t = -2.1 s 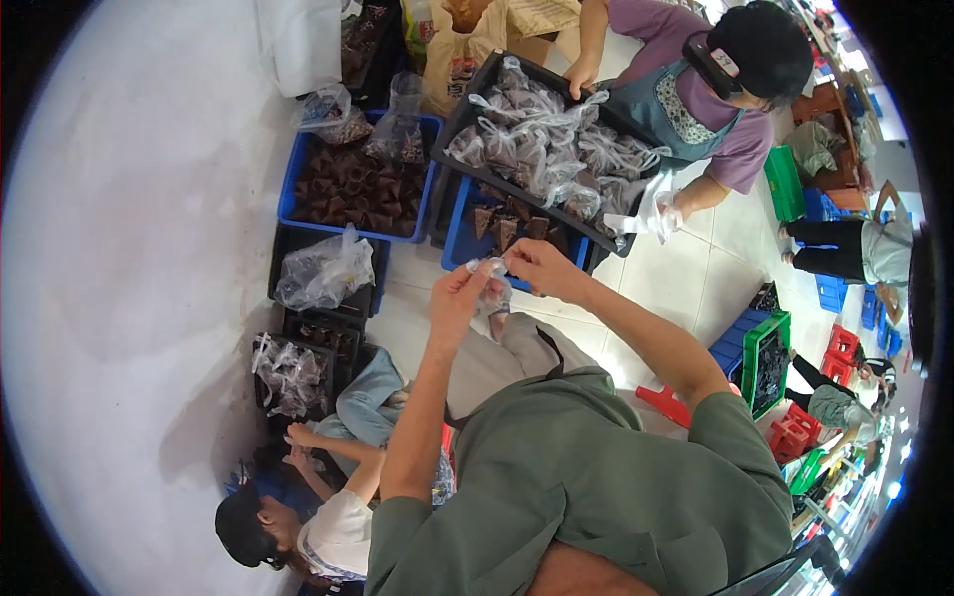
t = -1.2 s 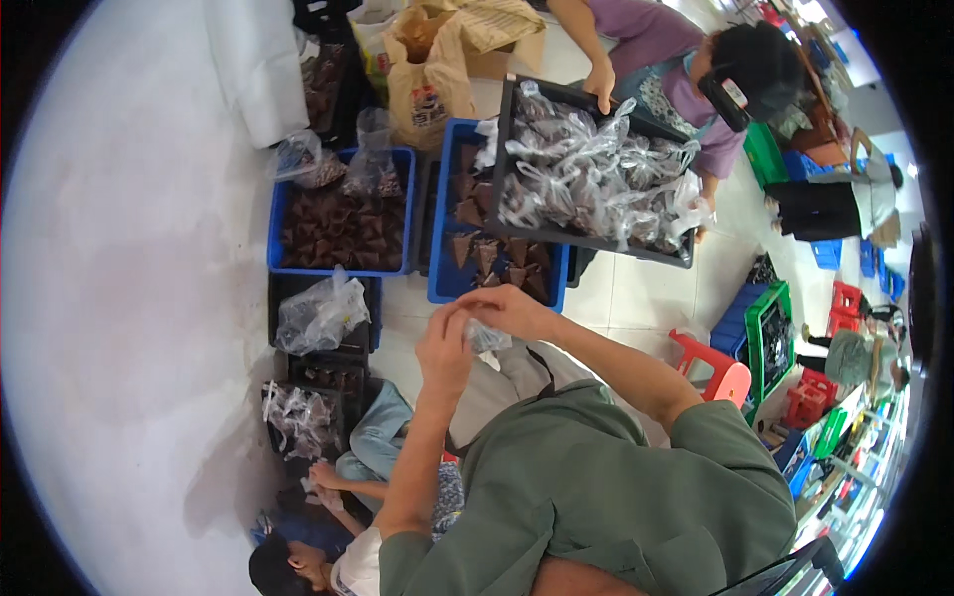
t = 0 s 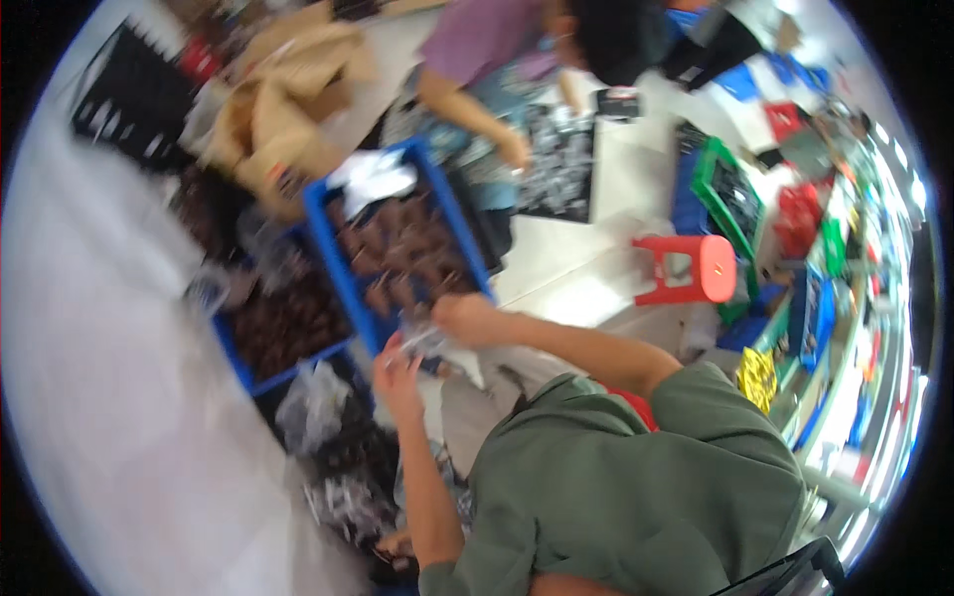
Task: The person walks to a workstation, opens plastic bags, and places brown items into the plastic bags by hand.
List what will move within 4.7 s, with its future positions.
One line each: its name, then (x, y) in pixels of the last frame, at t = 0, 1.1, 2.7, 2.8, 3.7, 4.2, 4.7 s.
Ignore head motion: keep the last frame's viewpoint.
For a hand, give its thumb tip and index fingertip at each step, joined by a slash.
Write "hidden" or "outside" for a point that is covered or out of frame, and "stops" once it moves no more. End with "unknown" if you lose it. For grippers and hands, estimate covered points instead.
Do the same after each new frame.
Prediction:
small knotted clear bag of brown items: (423, 337) (547, 300) (395, 328) stops
clear plastic bag with handles: hidden hidden hidden hidden (421, 251) (425, 249) (447, 239)
left hand: (396, 352)/(399, 347) (527, 332)/(526, 326) (444, 345)/(443, 337) (444, 343)/(443, 335) (421, 277)/(422, 273) (409, 276)/(414, 277) (405, 270)/(369, 266)
right hand: (445, 332)/(446, 323) (558, 310)/(554, 292) (419, 271)/(412, 262) (421, 270)/(414, 262) (445, 231)/(449, 234) (461, 232)/(448, 228) (471, 230)/(471, 245)

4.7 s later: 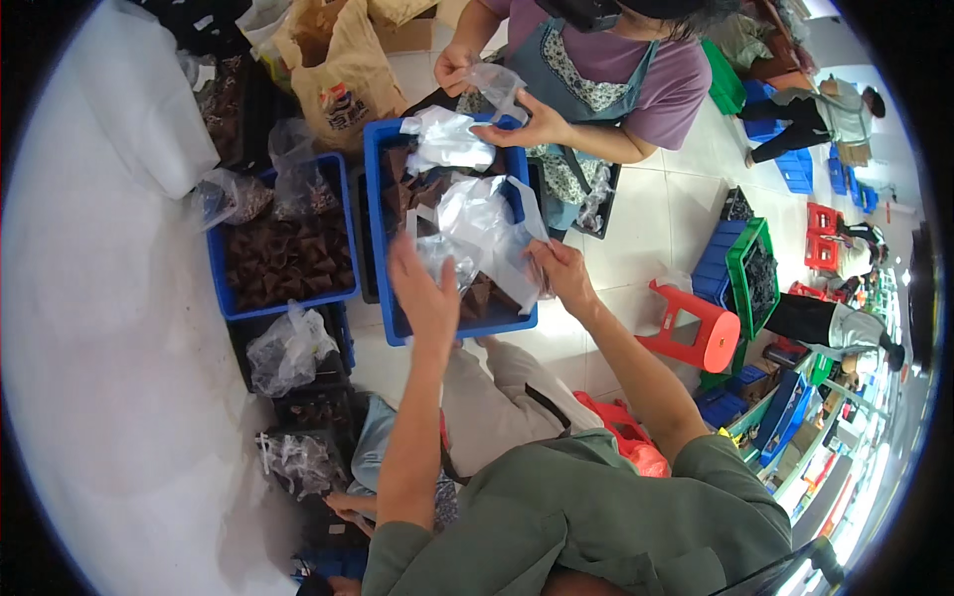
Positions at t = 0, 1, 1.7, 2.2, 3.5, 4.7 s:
clear plastic bag with handles: (504, 243) (516, 359) (512, 340) (519, 356) (478, 347) (426, 364)
clear plastic bag with handles: (446, 256) (466, 287) stops
left hand: (448, 262)/(408, 245) (478, 314)/(466, 290) (504, 358)/(495, 346) (506, 351)/(493, 336) (458, 372)/(428, 353) (416, 386)/(396, 372)
right hand: (534, 244)/(526, 258) (496, 330)/(503, 329) (508, 331)/(503, 320) (512, 342)/(507, 337) (495, 329)/(496, 331) (417, 262)/(412, 257)

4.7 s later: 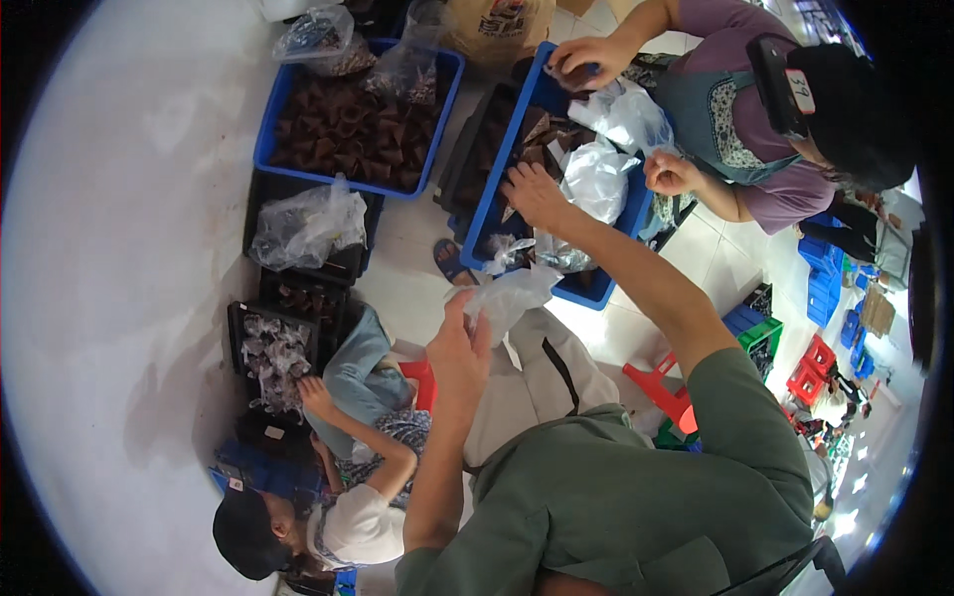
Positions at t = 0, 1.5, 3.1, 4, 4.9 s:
clear plastic bag with handles: (507, 298) (534, 273) (536, 284) (549, 254) (560, 264)
bunch of brown cone-shaped pieces: (522, 168) (550, 287) (537, 294) (553, 266) (562, 271)
left hand: (484, 316)/(470, 293) (522, 302)/(532, 276) (522, 284)/(500, 274) (511, 287)/(501, 284) (528, 286)/(529, 263)
right hand: (515, 196)/(512, 189) (573, 288)/(567, 268) (557, 304)/(558, 305) (577, 241)/(577, 246) (597, 266)/(595, 257)

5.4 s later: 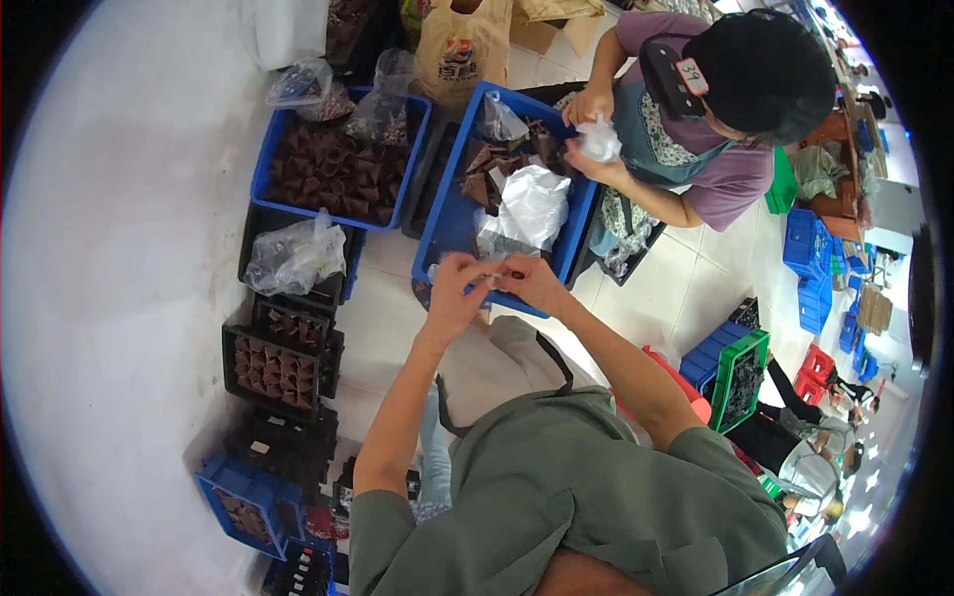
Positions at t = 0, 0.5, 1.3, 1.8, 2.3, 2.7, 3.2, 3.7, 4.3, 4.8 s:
clear plastic bag with handles: (493, 274) (503, 265) (506, 258) (498, 273) (494, 275) (497, 274) (490, 267) (490, 267) (489, 249) (453, 231)
bunch of brown cone-shaped pieces: (503, 277) (502, 272) hidden hidden hidden hidden hidden hidden (488, 257) (447, 237)
left hand: (485, 281)/(490, 257) (494, 265)/(495, 259) (511, 267)/(506, 264) (502, 262)/(503, 272) (487, 278)/(491, 260) (484, 273)/(485, 261) (484, 275)/(482, 264) (485, 270)/(483, 264) (493, 293)/(492, 286) (450, 268)/(447, 256)
right hand: (496, 284)/(497, 277) (526, 275)/(518, 267) (512, 247)/(503, 237) (515, 273)/(513, 269) (495, 263)/(487, 254) (497, 265)/(490, 261) (499, 265)/(499, 255) (494, 254)/(482, 245) (506, 235)/(510, 226) (477, 215)/(478, 199)

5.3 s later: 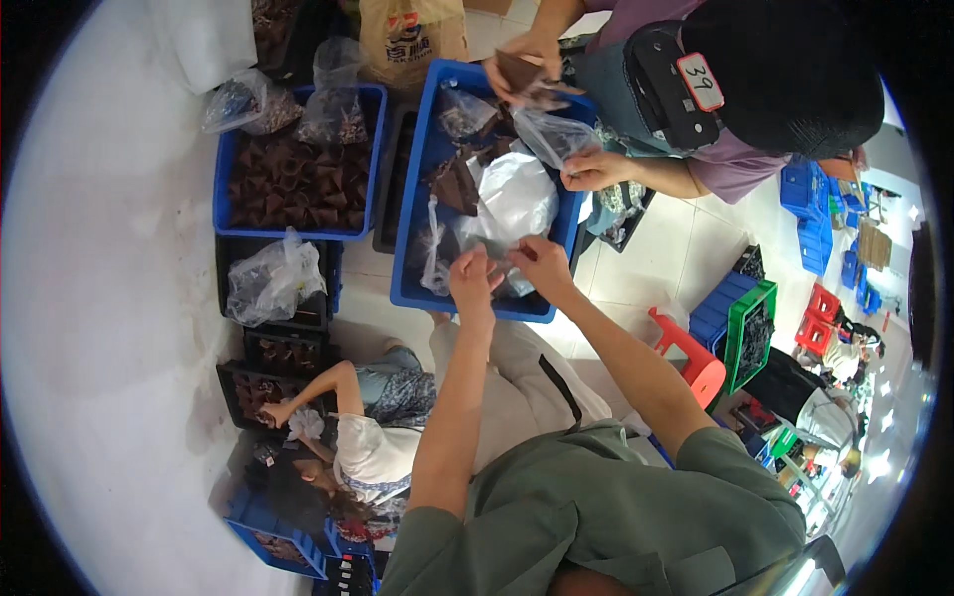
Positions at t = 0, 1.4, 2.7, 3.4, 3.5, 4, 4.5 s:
clear plastic bag with handles: (499, 262) (471, 331) (484, 361) (444, 369) (445, 368) (451, 364) (431, 374)
left hand: (481, 250)/(480, 251) (468, 302)/(470, 314) (477, 338)/(474, 316) (459, 359)/(445, 328) (458, 359)/(444, 328) (462, 363)/(449, 334) (453, 357)/(439, 328)
right hand: (513, 256)/(521, 248) (510, 248)/(512, 247) (518, 315)/(523, 299) (487, 275)/(468, 257) (489, 275)/(469, 258) (483, 286)/(477, 262) (496, 249)/(491, 242)

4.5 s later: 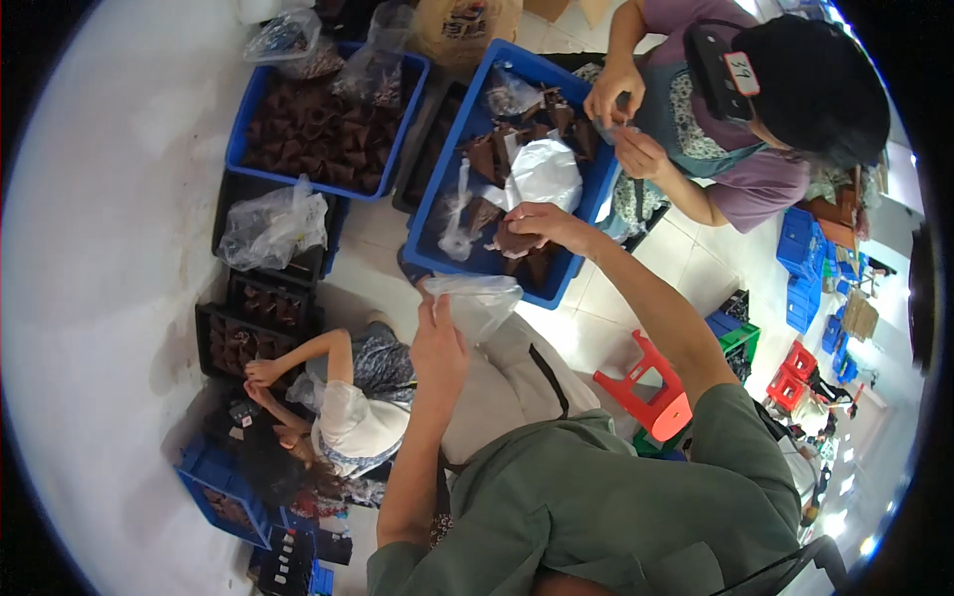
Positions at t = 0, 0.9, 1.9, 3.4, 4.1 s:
clear plastic bag with handles: (477, 302) (518, 247) (493, 241) (501, 243) (514, 245)
bunch of brown cone-shaped pieces: (516, 237) (520, 259) (492, 245) (500, 247) (512, 253)
left hand: (453, 327)/(446, 294) (515, 285)/(509, 245) (479, 266)/(479, 229) (468, 252)/(476, 228) (483, 256)/(489, 236)
right hand: (515, 228)/(509, 222) (521, 245)/(529, 253) (513, 230)/(521, 226) (536, 256)/(532, 247) (542, 239)/(538, 233)

